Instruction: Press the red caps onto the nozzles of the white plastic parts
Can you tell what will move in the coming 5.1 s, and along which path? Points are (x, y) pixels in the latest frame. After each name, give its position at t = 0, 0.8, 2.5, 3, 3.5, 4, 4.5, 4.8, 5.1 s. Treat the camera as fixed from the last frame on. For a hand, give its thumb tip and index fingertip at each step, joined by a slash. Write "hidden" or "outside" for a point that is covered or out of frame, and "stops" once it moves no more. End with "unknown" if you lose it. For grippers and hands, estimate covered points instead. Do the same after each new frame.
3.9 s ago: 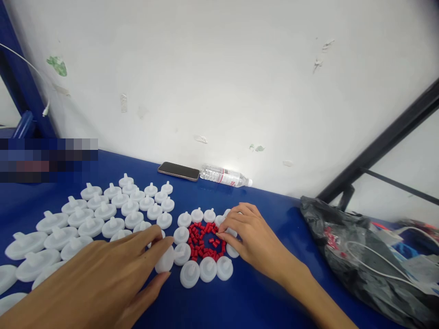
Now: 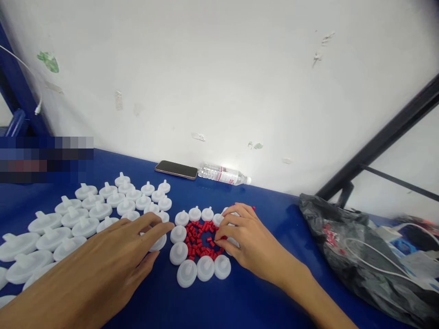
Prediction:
white plastic nozzle part: (157, 240) (182, 253) (225, 240) (232, 225) (240, 214) (251, 217) (223, 222) (222, 229) (251, 210)
small red cap: hidden hidden hidden hidden (250, 211) (240, 222) (225, 238) (225, 247) hidden
left hand: (150, 246)/(171, 231) (162, 260)/(208, 245) unknown
right hand: (216, 240)/(215, 245) (193, 262)/(207, 257) (225, 249)/(213, 233) (230, 215)/(225, 221) (239, 195)/(230, 212) (249, 193)/(242, 214) (204, 249)/(209, 216) (205, 250)/(208, 221) (236, 199)/(239, 212)

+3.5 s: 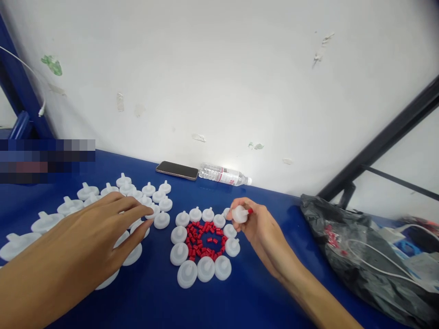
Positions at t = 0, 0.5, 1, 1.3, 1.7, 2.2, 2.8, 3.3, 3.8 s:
white plastic nozzle part: (240, 215) (250, 217) (223, 222) (222, 229) (251, 210) (252, 225) hidden hidden hidden
white plastic nozzle part: hidden hidden hidden hidden hidden (139, 230) (152, 250) (156, 258) (172, 246)
small red cap: (250, 211) (240, 223) (225, 239) (225, 247) hidden hidden hidden hidden (257, 220)
right hand: (239, 196)/(231, 212) (249, 194)/(242, 215) (203, 249)/(209, 216) (205, 250)/(208, 221) (236, 200)/(240, 213) (244, 213)/(237, 214) (214, 241)/(214, 242) (218, 232)/(216, 242) (203, 244)/(201, 249)

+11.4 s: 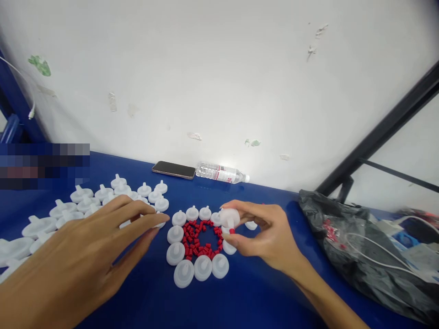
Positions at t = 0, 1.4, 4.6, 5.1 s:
white plastic nozzle part: (230, 218) (211, 243) (263, 229) (268, 235)
left hand: (150, 230)/(163, 220) (163, 263)/(173, 257) (154, 227)/(169, 220) (139, 241)/(157, 223)
right hand: (217, 237)/(218, 216) (197, 256)/(193, 236) (257, 216)/(261, 224) (243, 212)/(247, 218)

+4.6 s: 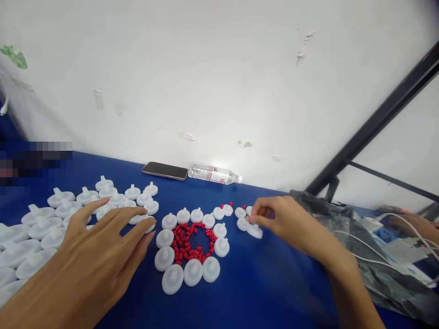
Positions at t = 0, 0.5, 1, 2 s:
left hand: (141, 232)/(157, 224) (123, 248)/(144, 228) (132, 235)/(154, 209) unknown
right hand: (248, 217)/(253, 225) (234, 214)/(238, 220) (200, 242)/(198, 244) (201, 232)/(192, 227)

